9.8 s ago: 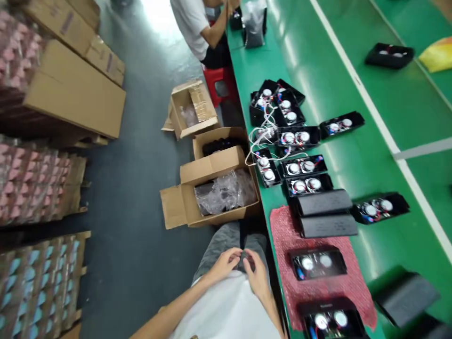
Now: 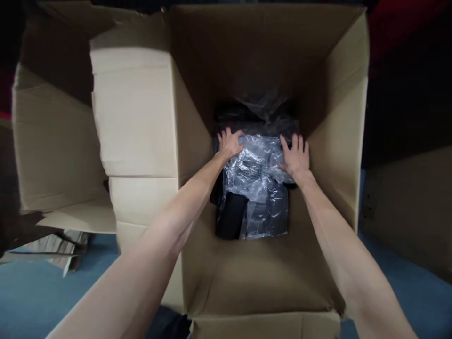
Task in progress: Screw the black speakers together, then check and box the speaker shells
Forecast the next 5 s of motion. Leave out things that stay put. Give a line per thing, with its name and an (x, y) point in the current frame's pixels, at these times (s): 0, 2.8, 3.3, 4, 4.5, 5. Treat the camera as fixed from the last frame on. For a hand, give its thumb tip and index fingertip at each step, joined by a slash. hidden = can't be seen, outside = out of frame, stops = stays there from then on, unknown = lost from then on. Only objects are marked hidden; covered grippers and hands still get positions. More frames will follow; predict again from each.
clear plastic sheet: (257, 179) hidden outside outside outside outside

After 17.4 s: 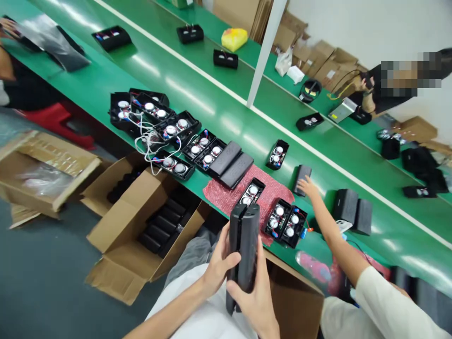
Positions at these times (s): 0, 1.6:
left hand: (238, 254)/(237, 221) (177, 261)/(182, 265)

